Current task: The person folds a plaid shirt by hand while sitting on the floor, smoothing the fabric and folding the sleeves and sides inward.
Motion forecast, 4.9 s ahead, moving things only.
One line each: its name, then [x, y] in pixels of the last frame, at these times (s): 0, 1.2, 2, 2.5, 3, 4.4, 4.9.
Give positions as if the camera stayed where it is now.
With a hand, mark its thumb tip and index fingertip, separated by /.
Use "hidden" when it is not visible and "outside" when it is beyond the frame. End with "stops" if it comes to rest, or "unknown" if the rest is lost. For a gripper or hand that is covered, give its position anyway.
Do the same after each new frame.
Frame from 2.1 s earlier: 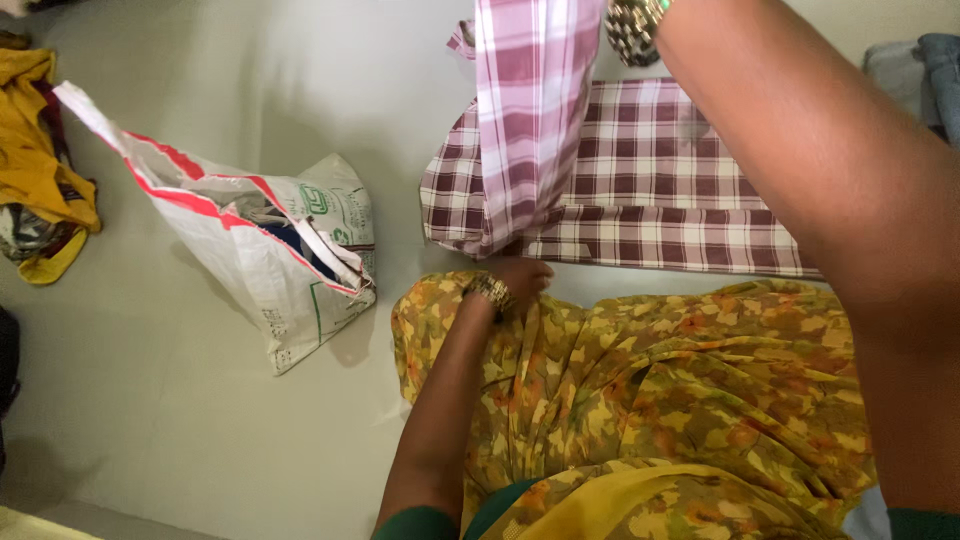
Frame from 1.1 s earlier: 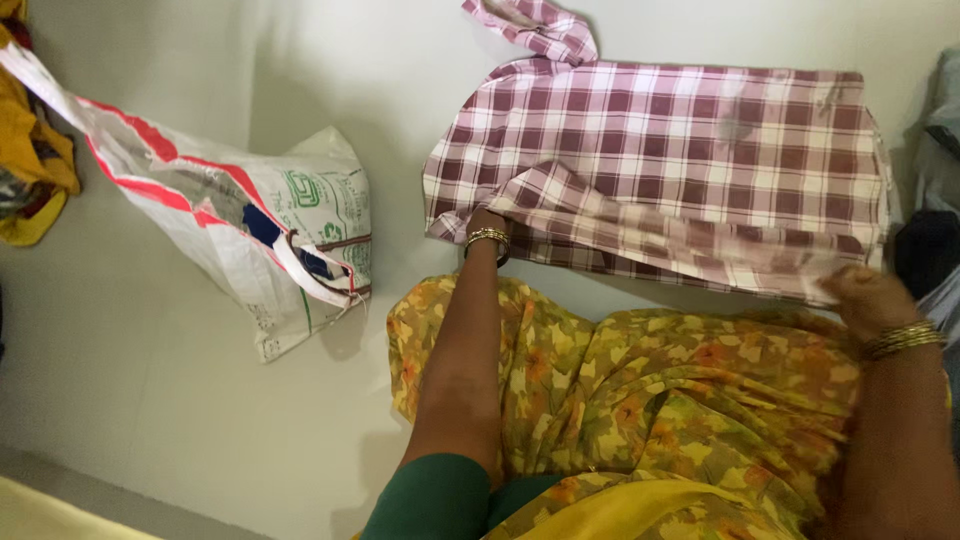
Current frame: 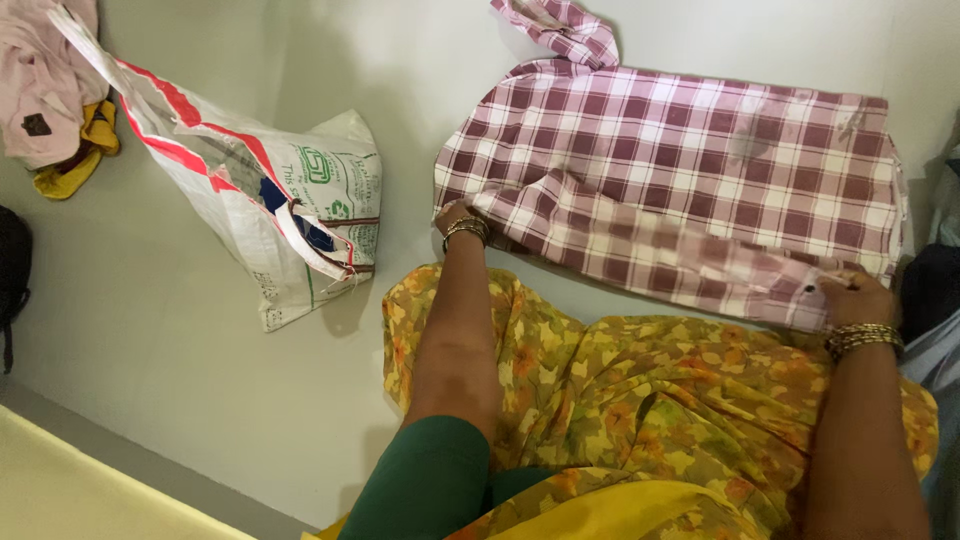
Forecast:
maroon and white plaid shirt: [670, 183] [674, 181] [679, 187] [677, 183] [696, 175] [692, 173] [698, 190]
left hand: [462, 203]/[466, 202] [521, 199]/[511, 195] [512, 175]/[502, 180] [551, 165]/[542, 159] [602, 214]/[595, 175] [552, 171]/[544, 133] [494, 175]/[477, 162]
right hand: [815, 280]/[827, 281] [807, 278]/[841, 262] [804, 279]/[825, 269] [790, 276]/[816, 264] [814, 259]/[833, 249] [875, 238]/[883, 242] [806, 263]/[830, 274]

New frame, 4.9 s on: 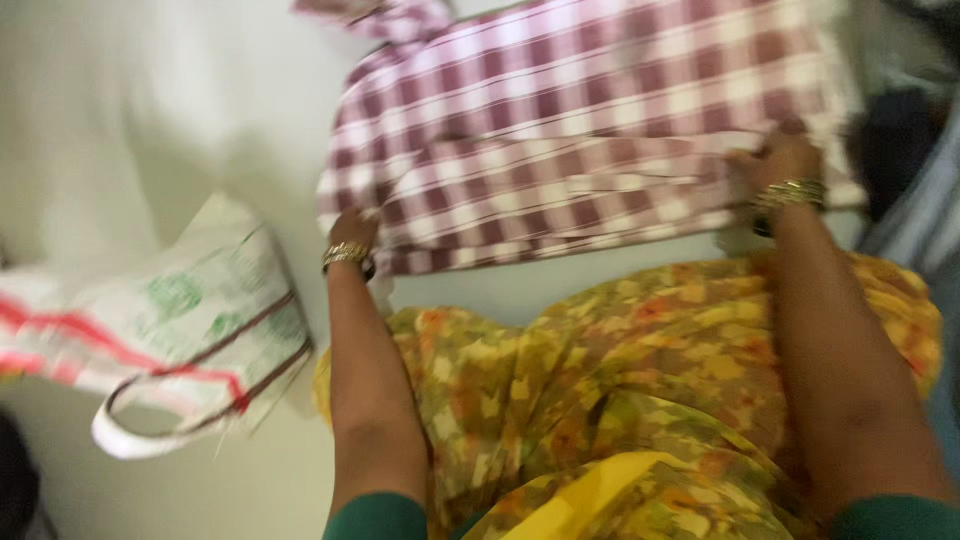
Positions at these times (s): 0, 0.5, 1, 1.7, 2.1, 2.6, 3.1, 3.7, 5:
maroon and white plaid shirt: [582, 135] [560, 122] [559, 122] [563, 119] [572, 128] [579, 130] [576, 138] [568, 143] [575, 135]
left hand: [379, 213]/[360, 206] [375, 229]/[368, 241] [369, 245]/[354, 243] [532, 195]/[511, 155] [432, 201]/[399, 178] [552, 191]/[535, 154] [470, 197]/[445, 170] [377, 223]/[341, 220] [572, 212]/[555, 172]
right hand: [726, 161]/[757, 160] [746, 141]/[745, 143] [744, 155]/[762, 135] [614, 179]/[634, 136] [622, 185]/[641, 142] [517, 209]/[523, 165] [574, 192]/[588, 154] [693, 160]/[730, 124] [563, 209]/[576, 167]

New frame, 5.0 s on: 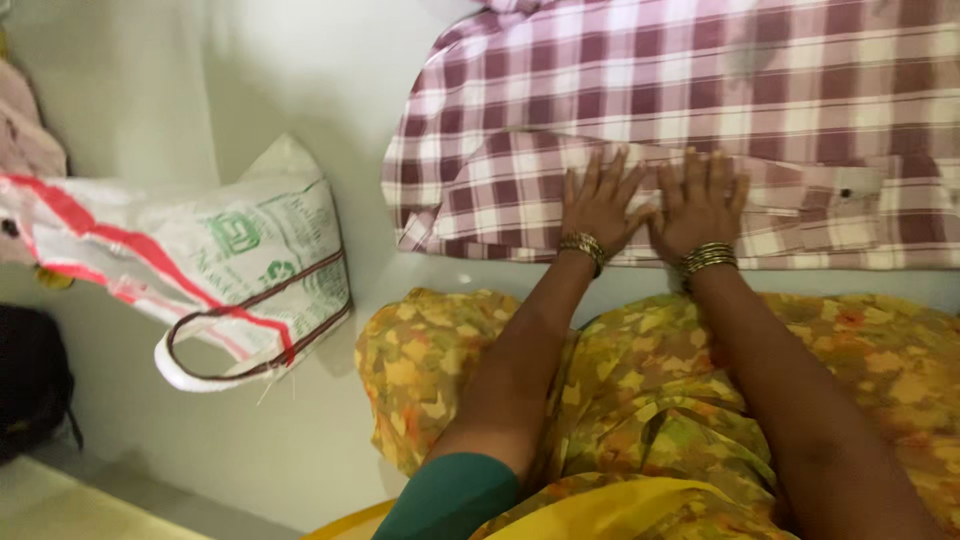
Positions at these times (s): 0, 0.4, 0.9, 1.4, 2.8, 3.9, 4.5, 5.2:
left hand: [653, 207]/[642, 164] [544, 182]/[521, 145] [425, 242]/[430, 212] [435, 204]/[438, 227] [412, 166]/[362, 145] [447, 63]/[434, 54] [480, 78]/[471, 73] [406, 173]/[396, 170]
right hand: [643, 203]/[665, 163] [650, 205]/[676, 163] [656, 207]/[680, 166] [664, 212]/[687, 170] [662, 217]/[687, 175] [648, 210]/[671, 174] [652, 205]/[674, 167] [657, 209]/[681, 172]

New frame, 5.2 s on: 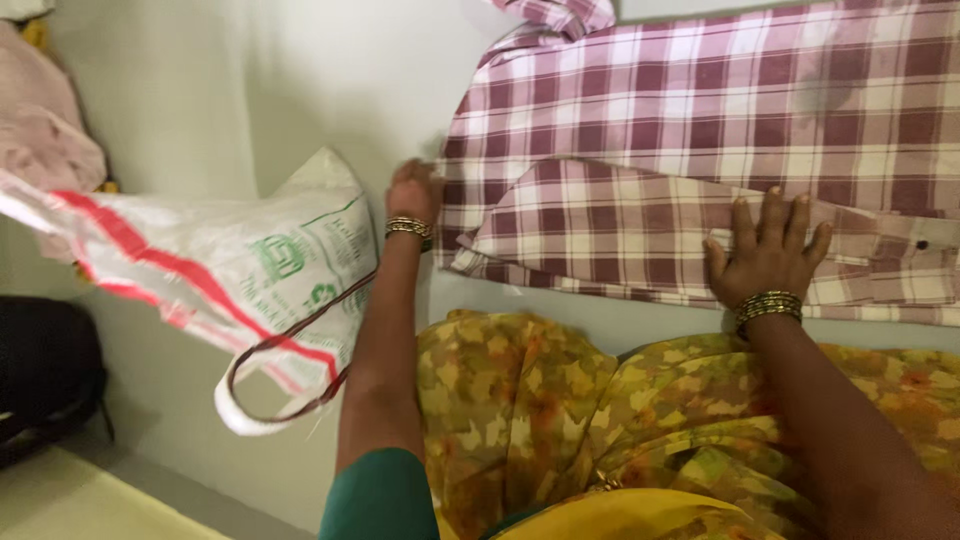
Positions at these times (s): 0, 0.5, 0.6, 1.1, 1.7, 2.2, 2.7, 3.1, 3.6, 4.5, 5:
maroon and white plaid shirt: [727, 162] [742, 170] [739, 173] [745, 181] [728, 187] [750, 186] [765, 197] [785, 185] [739, 174] stops
left hand: [438, 188]/[428, 184] [485, 251]/[477, 236] [477, 246]/[469, 238] [509, 242]/[491, 235] [467, 257]/[453, 253] [616, 239]/[598, 213] [602, 276]/[559, 236] [616, 267]/[566, 232] [672, 258]/[647, 205] [481, 233]/[479, 231] [482, 230]/[481, 235]
right hand: [711, 241]/[740, 200] [720, 246]/[750, 204] [723, 249]/[753, 206] [718, 250]/[747, 206] [707, 252]/[740, 210] [674, 265]/[702, 218] [728, 322]/[765, 274] [803, 271]/[828, 252] [700, 256]/[709, 211] [709, 249]/[726, 203] [714, 265]/[742, 215]

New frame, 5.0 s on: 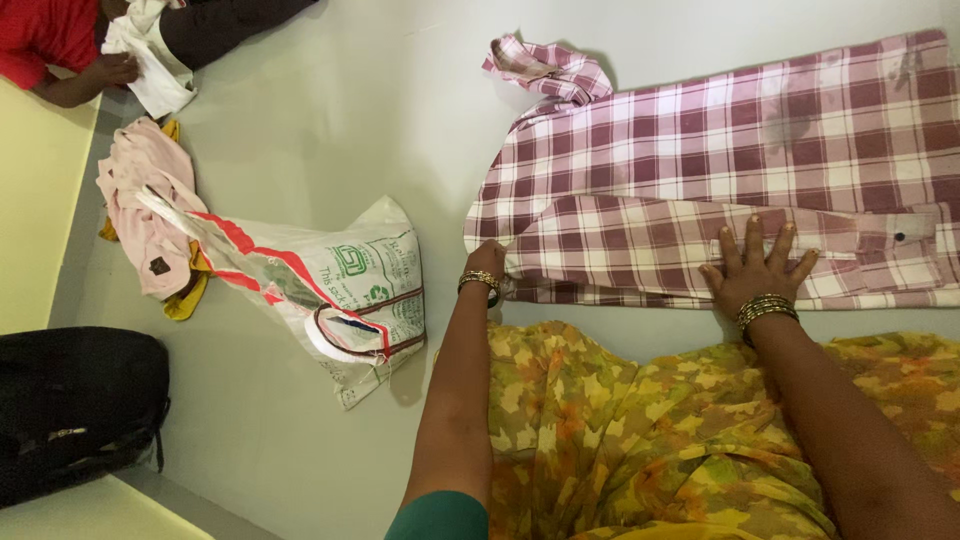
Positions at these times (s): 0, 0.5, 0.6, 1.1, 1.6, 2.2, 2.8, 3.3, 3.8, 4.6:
maroon and white plaid shirt: [717, 187] [714, 186] [715, 186] [717, 189] [718, 183] [705, 185] [707, 171] [704, 174] [700, 173] [695, 177]
left hand: [502, 246]/[501, 252] [498, 250]/[492, 260] [500, 265]/[494, 266] [494, 266]/[484, 260] [542, 256]/[527, 244] [573, 191]/[548, 170] [513, 132]/[505, 130] [503, 137]/[503, 135] [517, 127]/[512, 124] [485, 118]/[480, 118]
right hand: [704, 267]/[723, 224] [703, 265]/[723, 224] [700, 266]/[720, 225] [702, 270]/[721, 228] [701, 265]/[720, 226] [682, 201]/[694, 167] [685, 187]/[701, 155] [683, 188]/[697, 159] stops

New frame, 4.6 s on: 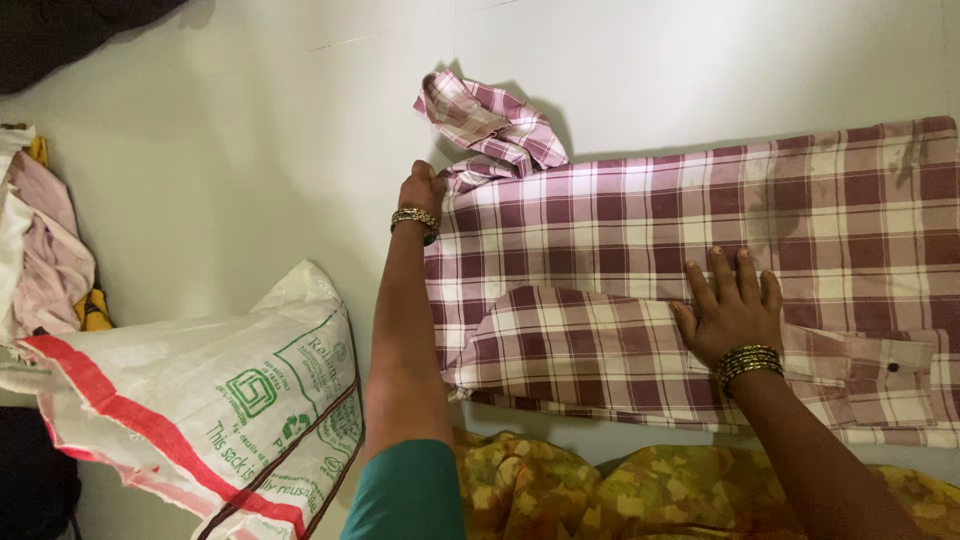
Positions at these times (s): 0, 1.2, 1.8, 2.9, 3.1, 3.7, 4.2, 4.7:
maroon and white plaid shirt: [693, 282] [698, 278] [702, 277] [712, 288] [699, 284] [724, 295] [708, 295] [720, 280]
left hand: [435, 181]/[430, 178] [475, 212]/[475, 204] [492, 189]/[466, 158] [538, 213]/[515, 171] [623, 264]/[613, 216] [552, 222]/[520, 191] [623, 215]/[600, 169] [510, 208]/[479, 177]
right hand: [675, 304]/[692, 263] [680, 303]/[695, 262] [680, 300]/[696, 260] [683, 303]/[704, 258] [678, 291]/[697, 261] outside [679, 210]/[688, 166] [942, 163]/outside

